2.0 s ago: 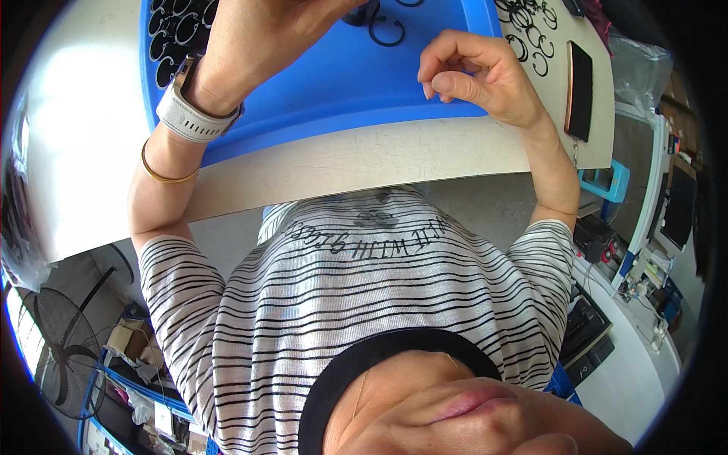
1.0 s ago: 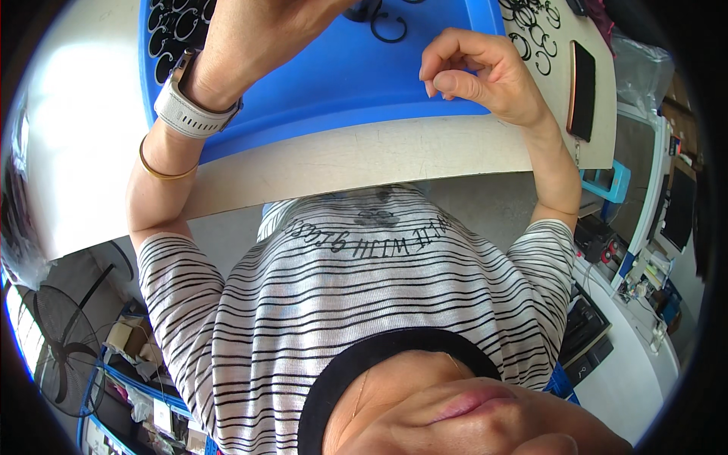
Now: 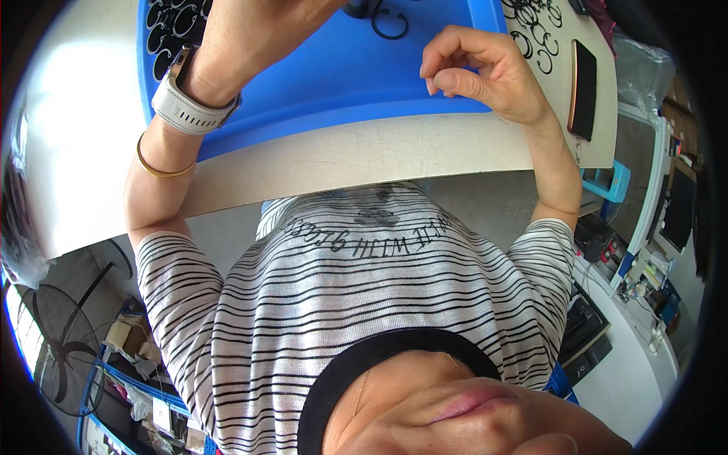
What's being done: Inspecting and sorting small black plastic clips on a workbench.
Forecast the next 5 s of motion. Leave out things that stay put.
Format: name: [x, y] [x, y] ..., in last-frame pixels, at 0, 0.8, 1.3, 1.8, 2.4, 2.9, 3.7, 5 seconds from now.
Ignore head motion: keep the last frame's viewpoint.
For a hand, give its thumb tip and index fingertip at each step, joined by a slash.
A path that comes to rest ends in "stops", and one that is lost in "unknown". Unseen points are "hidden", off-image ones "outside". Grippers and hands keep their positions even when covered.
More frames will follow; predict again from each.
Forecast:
right hand: [435, 87]/[426, 78] [436, 92]/[426, 80] [434, 94]/[424, 80] [431, 98]/[422, 83] stops

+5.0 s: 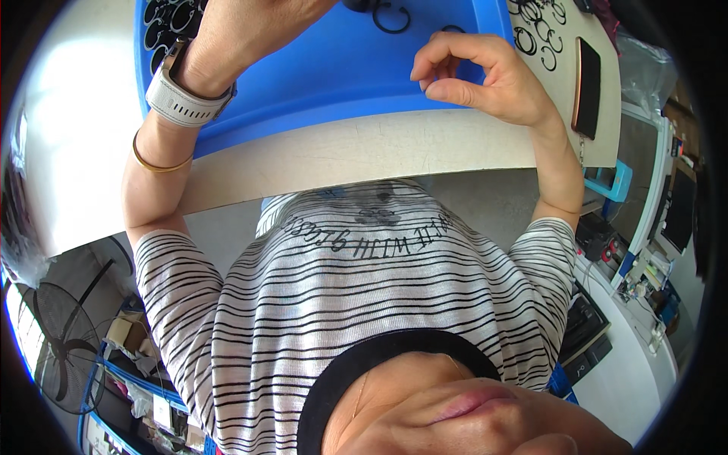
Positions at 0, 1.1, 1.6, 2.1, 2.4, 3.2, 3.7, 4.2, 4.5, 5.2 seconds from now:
right hand: [425, 100]/[416, 81] outside outside outside outside outside outside stops

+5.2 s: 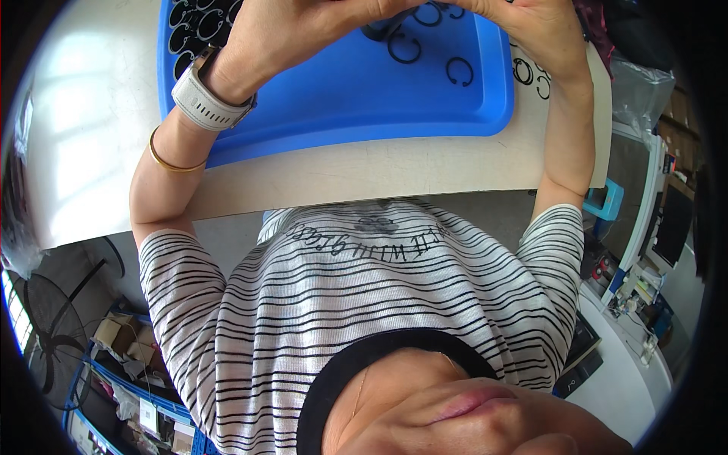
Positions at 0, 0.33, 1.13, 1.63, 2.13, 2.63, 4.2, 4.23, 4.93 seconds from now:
right hand: outside [436, 3]/outside outside outside outside outside [518, 39]/[519, 38] [521, 44]/[522, 44] [539, 42]/[536, 41]

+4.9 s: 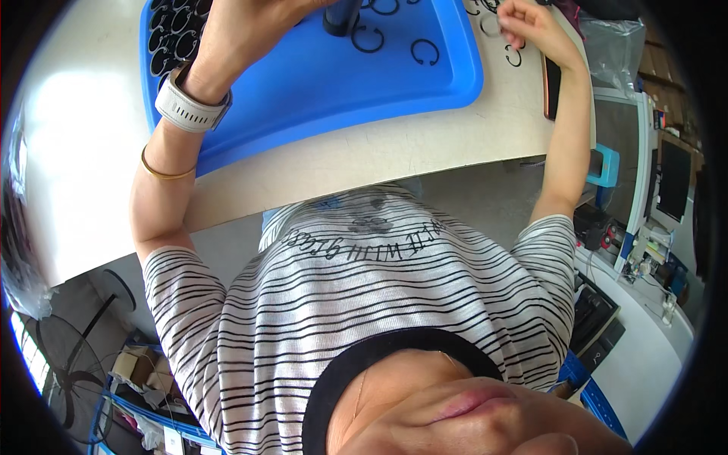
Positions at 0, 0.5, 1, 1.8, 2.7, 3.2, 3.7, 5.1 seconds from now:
black C-shaped plastic clip: [424, 52] [424, 52] [424, 52] [431, 51] [401, 28] [402, 21] [401, 15] hidden
bunch of thin black plastic clips: [500, 34] [495, 10] hidden hidden hidden hidden hidden hidden
left hand: outside outside outside [384, 29]/[368, 13] [375, 54]/[378, 51] [384, 41]/[377, 39] [385, 41]/outside [393, 25]/[426, 3]
right hand: [502, 14]/[500, 14] [496, 5]/[498, 9] [487, 21]/[484, 15] [434, 59]/[431, 33] [388, 28]/[389, 6] [424, 25]/[431, 18] [419, 16]/[421, 12] [428, 16]/[425, 8]

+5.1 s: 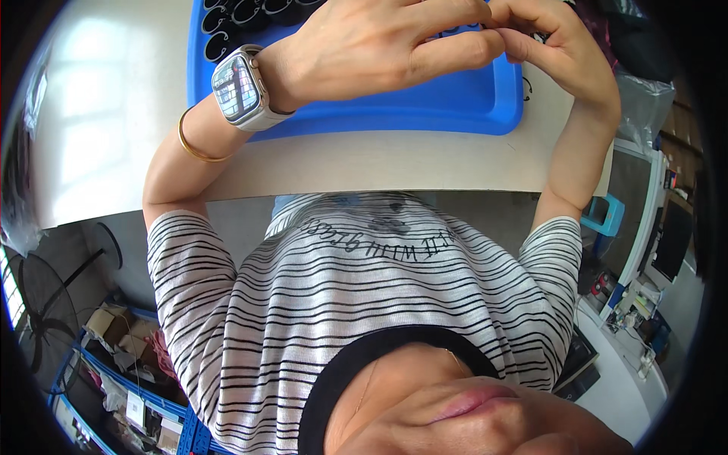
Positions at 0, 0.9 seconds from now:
left hand: [462, 45]/[500, 35] [435, 6]/outside
right hand: [491, 44]/[489, 36] outside

